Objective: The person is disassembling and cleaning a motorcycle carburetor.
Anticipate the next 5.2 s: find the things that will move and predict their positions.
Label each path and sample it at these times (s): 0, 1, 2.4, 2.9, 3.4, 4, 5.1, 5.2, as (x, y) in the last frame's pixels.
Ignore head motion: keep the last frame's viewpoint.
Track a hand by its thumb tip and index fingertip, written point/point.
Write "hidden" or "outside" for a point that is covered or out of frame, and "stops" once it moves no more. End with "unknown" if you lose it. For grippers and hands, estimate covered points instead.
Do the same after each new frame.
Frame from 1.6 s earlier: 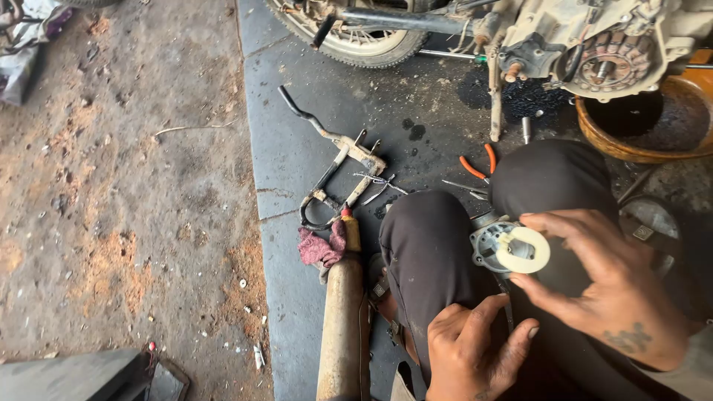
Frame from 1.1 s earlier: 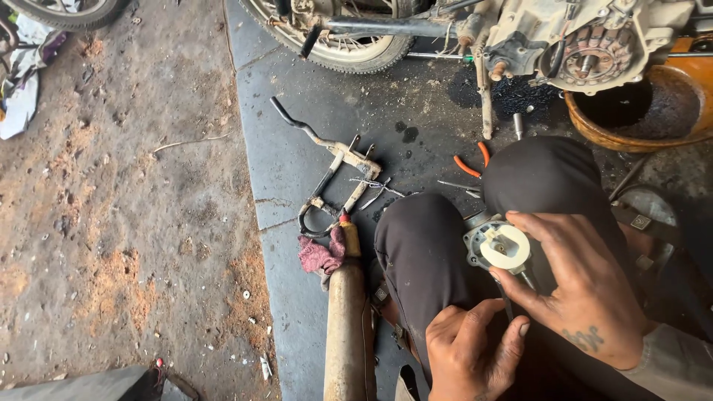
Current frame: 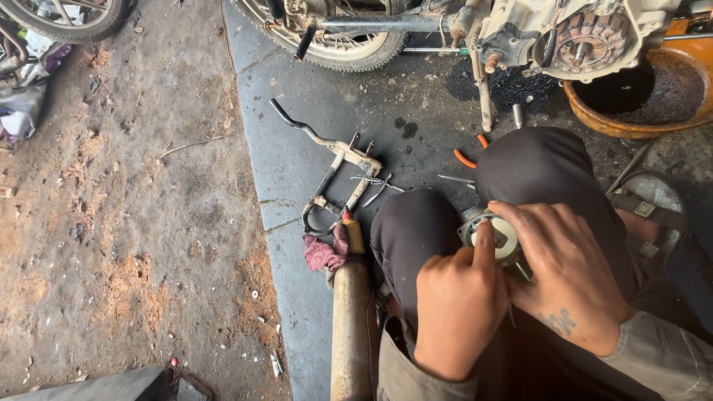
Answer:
metal carburetor body: (483, 235) (488, 236) (492, 227) (487, 228) (482, 231) (464, 235) stops
cream plastic carburetor float: (497, 237) (497, 241) (494, 228) (489, 230) (484, 233) (467, 237) stops
thin metal float pin: hidden hidden hidden hidden (493, 218) (471, 222) stops
left hand: (493, 267)/(483, 221) (455, 267)/(475, 228) (518, 328)/(491, 254) unknown
right hand: (497, 273)/(493, 204) (493, 272)/(497, 204) (539, 328)/(509, 302) unknown

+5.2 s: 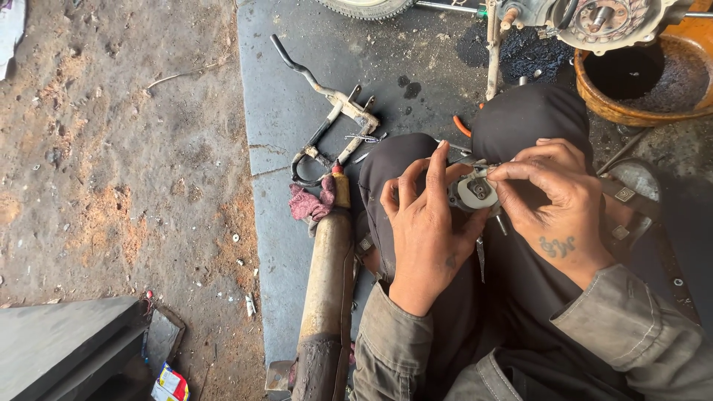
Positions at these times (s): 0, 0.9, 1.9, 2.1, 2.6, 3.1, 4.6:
left hand: (487, 216)/(445, 144) (491, 214)/(454, 149) (490, 212)/(458, 158) (488, 213)/(458, 161) (488, 212)/(458, 163) (486, 209)/(456, 162) (485, 205)/(466, 167)
right hand: (494, 180)/(495, 173) (495, 182)/(494, 172) (492, 161)/(495, 151) (492, 159)/(496, 147) (490, 159)/(498, 140) (492, 165)/(501, 143) (492, 176)/(485, 154)

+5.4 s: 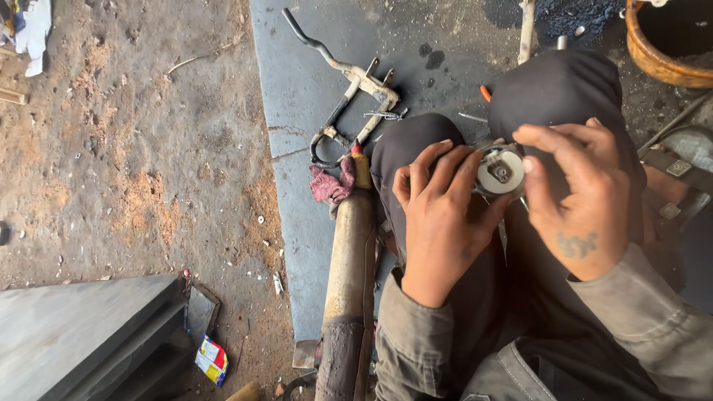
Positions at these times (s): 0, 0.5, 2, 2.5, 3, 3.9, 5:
metal carburetor body: (498, 172) (494, 183) (492, 182) (588, 299) (596, 288) (395, 260) hidden
cream plastic carburetor float: (500, 172) (495, 182) (497, 183) (622, 307) (627, 299) (364, 253) hidden
metal carburetor float bowl: hidden hidden hidden (594, 88) (594, 88) (594, 88) (547, 98)
left hand: (507, 197)/(476, 150) (474, 174)/(475, 163) (451, 178)/(455, 156) (587, 325)/(538, 218) unknown
right hand: (526, 159)/(518, 135) (510, 170)/(501, 152) (507, 226)/(456, 122) (601, 348)/(598, 220) (630, 342)/(586, 227) (591, 197)/(578, 182) (540, 144)/(554, 35)

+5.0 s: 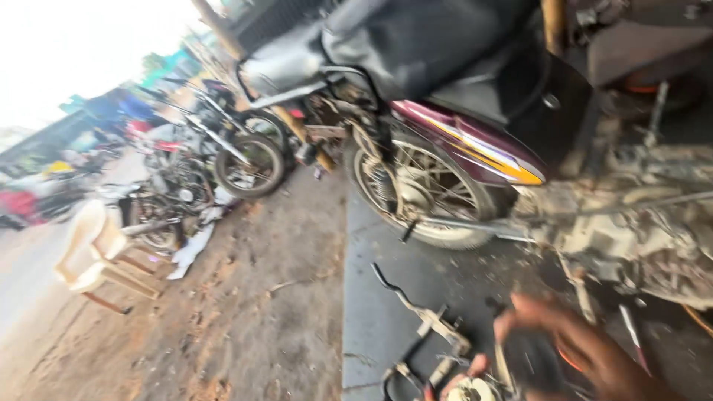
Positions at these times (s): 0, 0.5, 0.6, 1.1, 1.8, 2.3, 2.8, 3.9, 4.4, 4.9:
metal carburetor float bowl: (533, 362) outside outside outside outside outside outside outside outside outside

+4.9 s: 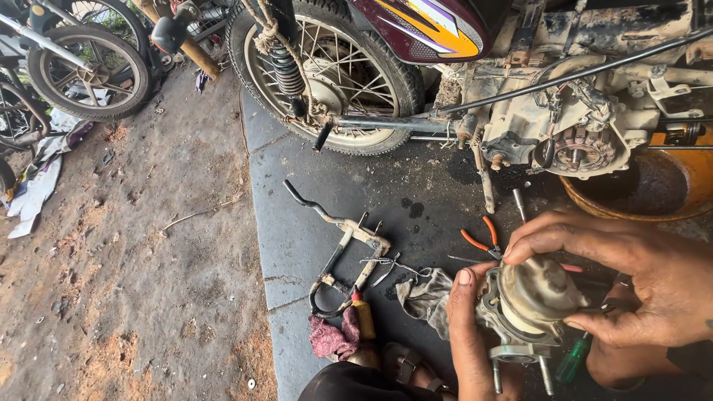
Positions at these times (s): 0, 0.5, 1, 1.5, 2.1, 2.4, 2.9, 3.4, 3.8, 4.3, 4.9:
metal carburetor body: (513, 337) (512, 353) (506, 360) (501, 342) (499, 325) (482, 316) (482, 307) (469, 307) (477, 307) (483, 313) (484, 313)
cream plastic carburetor float: (523, 341) (521, 365) (516, 369) (501, 345) (508, 324) (490, 313) (489, 303) (471, 305) (481, 302) hidden hidden
metal carburetor float bowl: (540, 290) (582, 271) (586, 287) (542, 319) (520, 274) (536, 259) (539, 248) (500, 281) (514, 256) (505, 292) (504, 298)
right hand: (573, 328)/(511, 261) (624, 310)/(560, 219) (603, 333)/(566, 230) (572, 367)/(523, 269) (535, 273)/(508, 256) (553, 219)/(513, 236) (569, 231)/(524, 216) (510, 268)/(488, 256) (531, 269)/(513, 230) (517, 325)/(501, 251) (519, 332)/(498, 261)

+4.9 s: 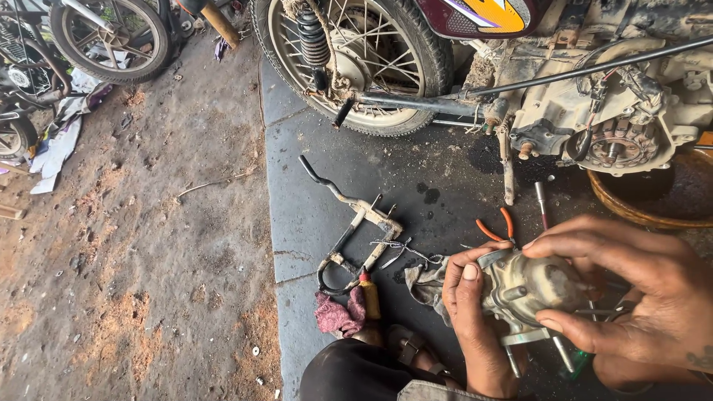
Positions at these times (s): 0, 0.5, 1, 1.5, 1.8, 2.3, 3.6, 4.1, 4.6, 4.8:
metal carburetor body: (513, 303) (511, 306) (505, 307) (485, 304) (488, 305) (491, 307) (431, 320) (428, 318) (425, 317) (437, 318)
metal carburetor float bowl: (536, 288) (523, 293) (508, 285) (486, 284) (489, 285) (493, 288) (416, 339) (419, 322) (421, 310) (432, 303)
left hand: (470, 265)/(490, 255) (459, 270)/(489, 255) (467, 293)/(499, 252) (440, 303)/(477, 252) (443, 309)/(476, 253) (448, 301)/(471, 256) (368, 356)/(397, 300) unknown
right hand: (548, 325)/(532, 250) (530, 331)/(512, 266) (524, 318)/(502, 259) (536, 348)/(525, 298) (545, 357)/(523, 316) (551, 360)/(527, 325) (566, 297)/(550, 280) (556, 291)/(539, 268) (528, 266)/(519, 247) (520, 237)/(513, 216)

